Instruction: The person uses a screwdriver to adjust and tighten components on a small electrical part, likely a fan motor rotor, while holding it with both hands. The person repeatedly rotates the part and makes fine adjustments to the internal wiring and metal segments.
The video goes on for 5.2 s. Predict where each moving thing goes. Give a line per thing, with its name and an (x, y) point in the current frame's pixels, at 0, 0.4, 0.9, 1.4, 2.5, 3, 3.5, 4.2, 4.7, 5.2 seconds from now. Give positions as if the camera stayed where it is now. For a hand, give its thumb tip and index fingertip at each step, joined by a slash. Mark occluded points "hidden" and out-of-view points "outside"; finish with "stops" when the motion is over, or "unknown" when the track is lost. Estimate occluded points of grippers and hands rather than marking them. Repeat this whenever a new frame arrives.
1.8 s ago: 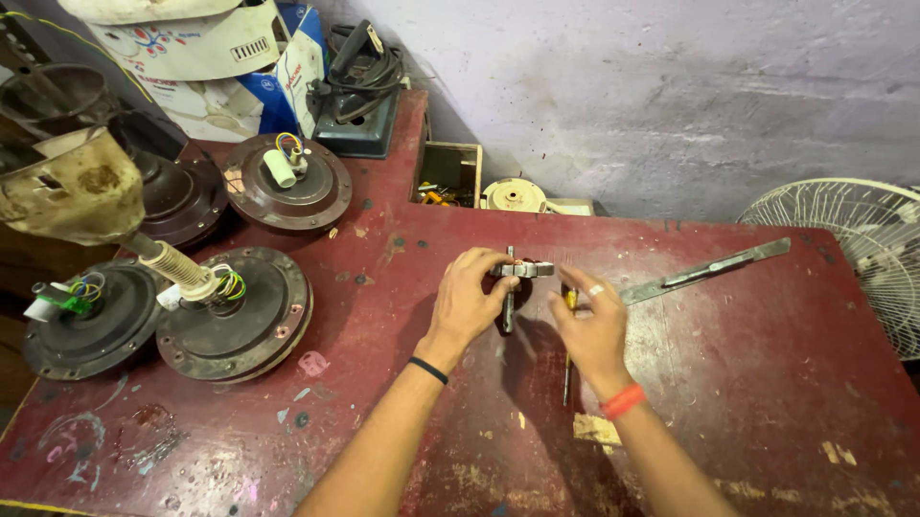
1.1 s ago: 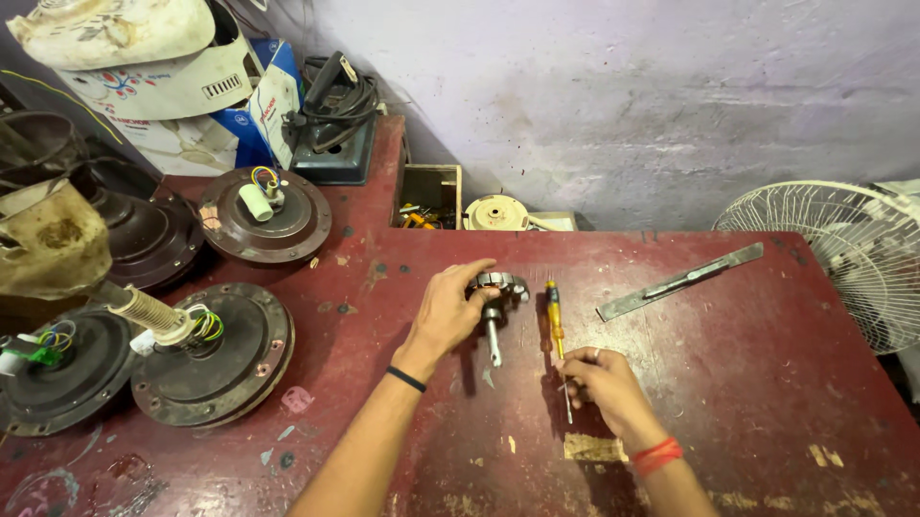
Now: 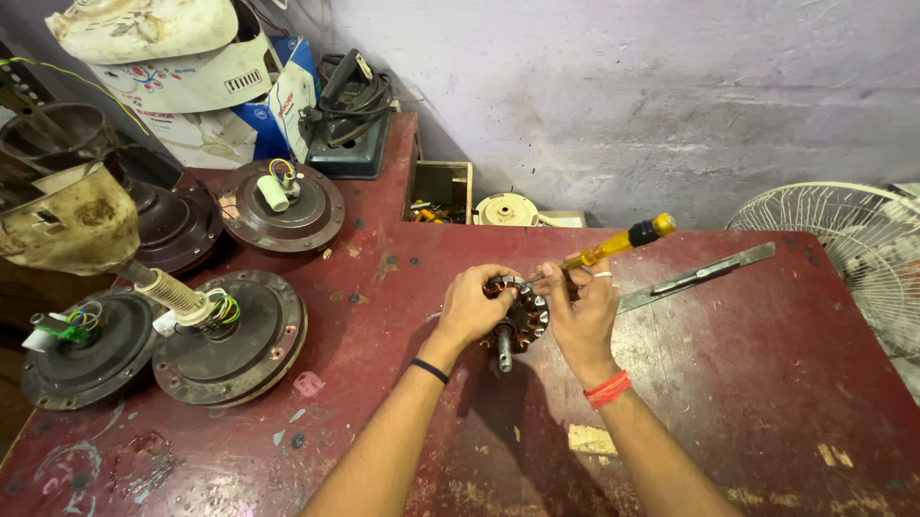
yellow-handled screwdriver: (609, 248) (608, 273) (588, 370) (583, 363) (548, 369) (554, 358) (628, 364) (619, 341) (600, 355) (613, 359)
left hand: (514, 289)/(514, 278) (513, 287)/(513, 276) (505, 288)/(506, 278) (503, 286)/(506, 278) (503, 291)/(502, 281) (511, 304)/(508, 293) (496, 303)/(496, 278) (513, 302)/(512, 285) stops
right hand: (548, 266)/(566, 267) (547, 276)/(554, 282) (538, 311)/(552, 311) (532, 307)/(544, 310) (515, 306)/(527, 317) (520, 305)/(532, 315) (552, 318)/(560, 305) (542, 312)/(543, 303) (532, 316)/(534, 312) (540, 317)/(544, 313)

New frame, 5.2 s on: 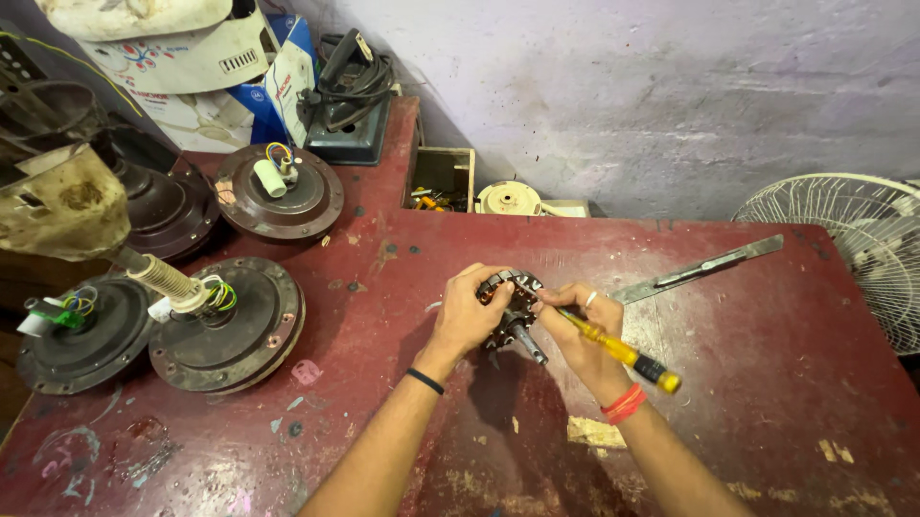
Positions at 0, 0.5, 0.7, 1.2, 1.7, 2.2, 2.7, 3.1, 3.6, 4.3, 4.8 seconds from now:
copper-wound fan stator with shaft: (512, 306) (519, 302) (520, 301) (523, 295) (516, 296) (510, 298) (512, 304) (506, 303) (509, 307) (516, 322) (496, 339)
yellow-handled screwdriver: (615, 348) (638, 332) (629, 342) (610, 353) (600, 347) (612, 346) (605, 361) (612, 349) (596, 278) (552, 309) (534, 304)
left hand: (510, 285)/(509, 271) (517, 288)/(512, 262) (521, 289)/(516, 264) (524, 289)/(520, 265) (515, 288)/(514, 268) (509, 282)/(507, 269) (509, 284)/(508, 272) (506, 284)/(509, 272) (507, 301)/(508, 258) (501, 328)/(509, 287) (486, 353)/(443, 322)
right hand: (541, 305)/(545, 300) (552, 302)/(558, 297) (546, 302)/(554, 301) (543, 299)/(553, 298) (533, 298)/(541, 301) (537, 295)/(547, 300) (540, 302)/(547, 306) (546, 299)/(548, 301) (580, 308)/(586, 307) (555, 333)/(569, 321) (521, 357)/(522, 344)

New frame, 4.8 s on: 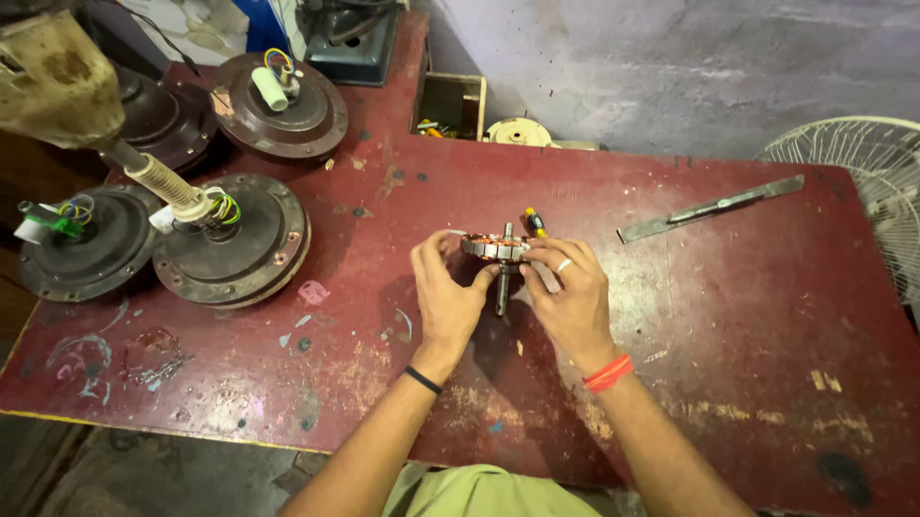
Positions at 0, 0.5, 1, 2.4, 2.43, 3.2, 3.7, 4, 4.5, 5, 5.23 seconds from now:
left hand: (490, 267)/(449, 234) (503, 327)/(497, 333) (498, 285)/(498, 289) (499, 259)/(501, 266) (497, 258)/(500, 266) (494, 265)/(498, 282) (492, 279)/(493, 295) (491, 293)/(492, 305) (494, 312)/(477, 304) (506, 280)/(509, 289) (497, 323)/(497, 331)
right hand: (526, 269)/(528, 255) (516, 289)/(501, 266) (522, 289)/(505, 271) (516, 263)/(515, 229) (516, 264)/(514, 229) (510, 266)/(504, 231) (514, 258)/(509, 232) (514, 260)/(513, 233) (512, 261)/(510, 235) (519, 263)/(519, 236) (518, 263)/(520, 236)

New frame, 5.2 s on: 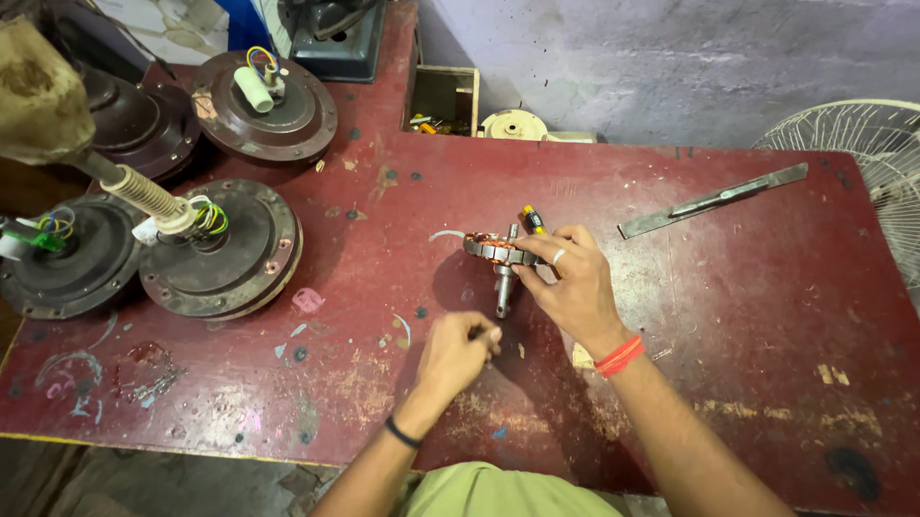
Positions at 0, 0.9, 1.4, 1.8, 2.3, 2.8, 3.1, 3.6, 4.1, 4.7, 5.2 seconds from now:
left hand: (497, 329)/(497, 337) (493, 305)/(497, 310) (517, 255)/(519, 261) (511, 263)/(511, 269) (507, 269)/(509, 281) (503, 280)/(505, 290) (499, 291)/(499, 302) (486, 337)/(487, 347) (505, 274)/(501, 277) (480, 365)/(475, 361) (499, 349)/(500, 353)
right hand: (518, 269)/(519, 241) (516, 293)/(515, 277) (532, 283)/(529, 248) (530, 277)/(530, 240) (529, 272)/(520, 239) (525, 274)/(523, 241) (526, 268)/(525, 241) (521, 267)/(520, 241) (514, 267)/(516, 240) (504, 264)/(508, 238) (500, 289)/(486, 269)

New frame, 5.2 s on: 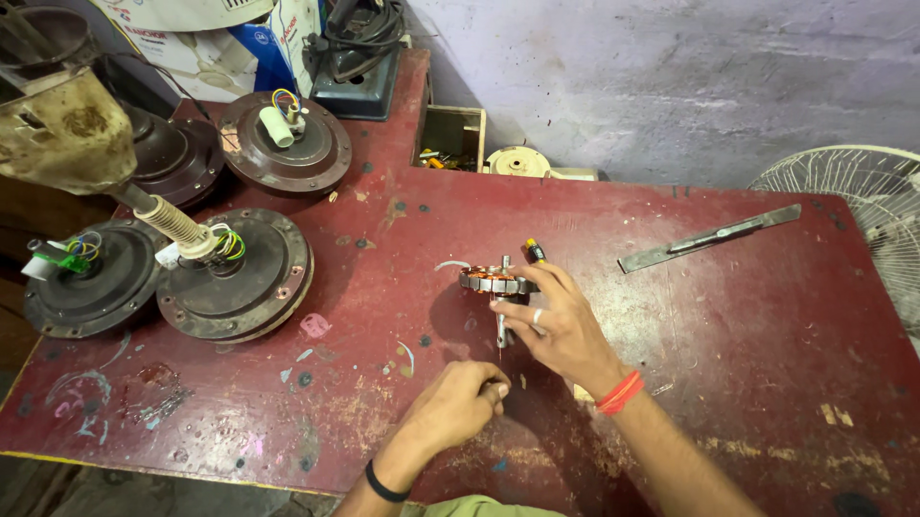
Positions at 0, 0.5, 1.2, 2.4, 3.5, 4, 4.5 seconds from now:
left hand: (505, 384)/(506, 388) (468, 359)/(476, 374) (502, 319)/(511, 342) outside (502, 309)/(501, 334) (494, 288)/(502, 313) (506, 304)/(508, 322)
right hand: (507, 324)/(494, 305) (513, 319)/(515, 304) (517, 310)/(516, 286) (523, 303)/(518, 284) (524, 301)/(523, 279) stops

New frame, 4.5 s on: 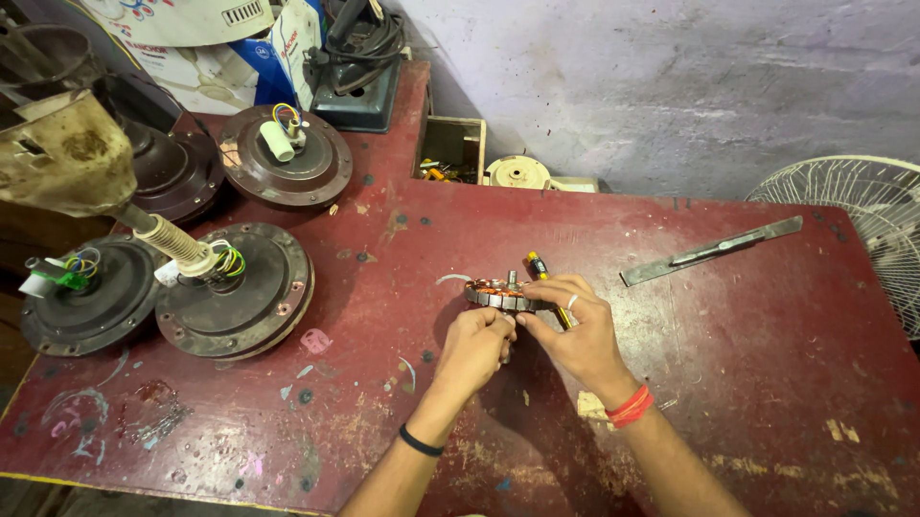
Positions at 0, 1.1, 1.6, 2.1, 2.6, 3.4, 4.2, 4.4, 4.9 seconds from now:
left hand: (507, 320)/(510, 337) (511, 317)/(510, 328) (518, 321)/(517, 328) (519, 320)/(518, 323) (494, 318)/(498, 329) (508, 320)/(508, 327) (506, 328)/(504, 328) (498, 345)/(498, 342) (487, 327)/(479, 283)

